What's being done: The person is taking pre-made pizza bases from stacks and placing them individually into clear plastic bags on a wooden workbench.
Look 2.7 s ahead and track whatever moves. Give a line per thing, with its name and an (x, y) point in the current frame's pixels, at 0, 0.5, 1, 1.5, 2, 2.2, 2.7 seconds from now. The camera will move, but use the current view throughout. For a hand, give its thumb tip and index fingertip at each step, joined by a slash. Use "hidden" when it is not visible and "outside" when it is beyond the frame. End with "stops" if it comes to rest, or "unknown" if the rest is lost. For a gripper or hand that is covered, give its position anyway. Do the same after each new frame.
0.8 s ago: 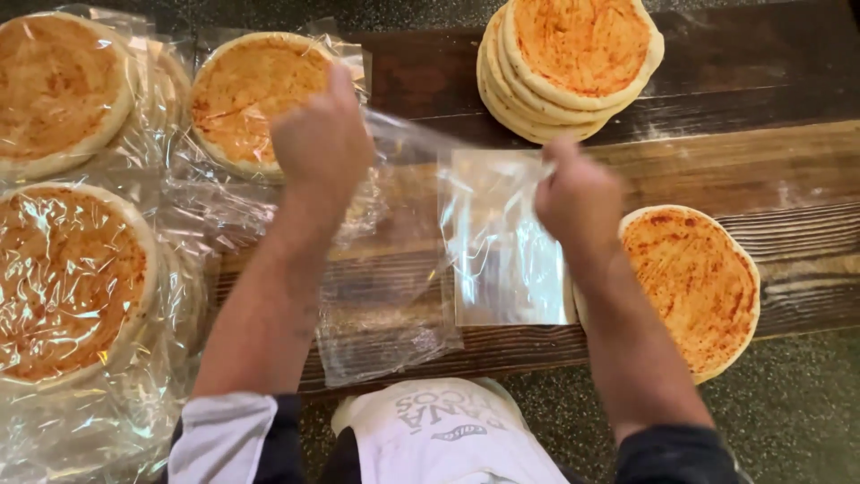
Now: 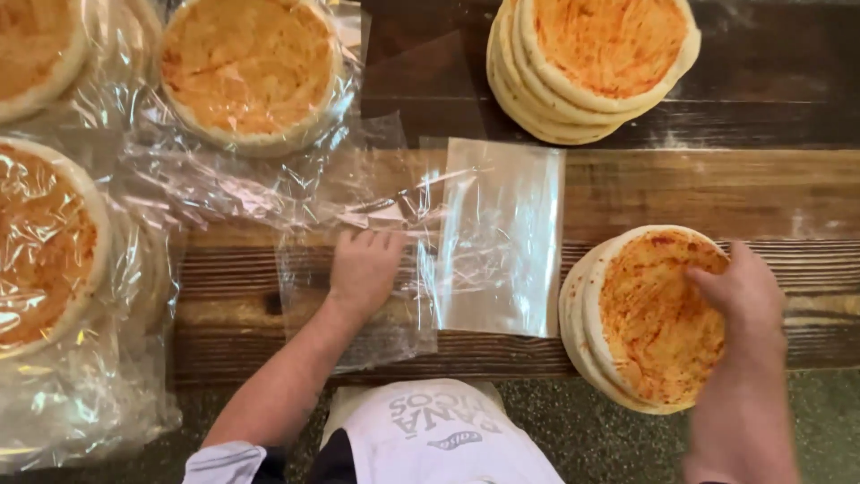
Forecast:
pizza base with tomato sauce: (665, 316) (652, 336) (414, 328) (414, 328) (411, 296) (398, 286) outside
clear plastic bag: (396, 181) (374, 177) (370, 178) (410, 199) (408, 311) (355, 298) outside
left hand: (392, 254)/(401, 229) (399, 234)/(404, 221) (375, 257)/(388, 256) (333, 283)/(322, 279) (287, 397)/(308, 393) (156, 284)/(172, 305) outside
right hand: (677, 262)/(729, 237) (693, 295)/(722, 284) (481, 301)/(500, 300) (502, 279)/(508, 283) (566, 420)/(560, 424) (645, 370)/(637, 368) (390, 61)/(394, 62)

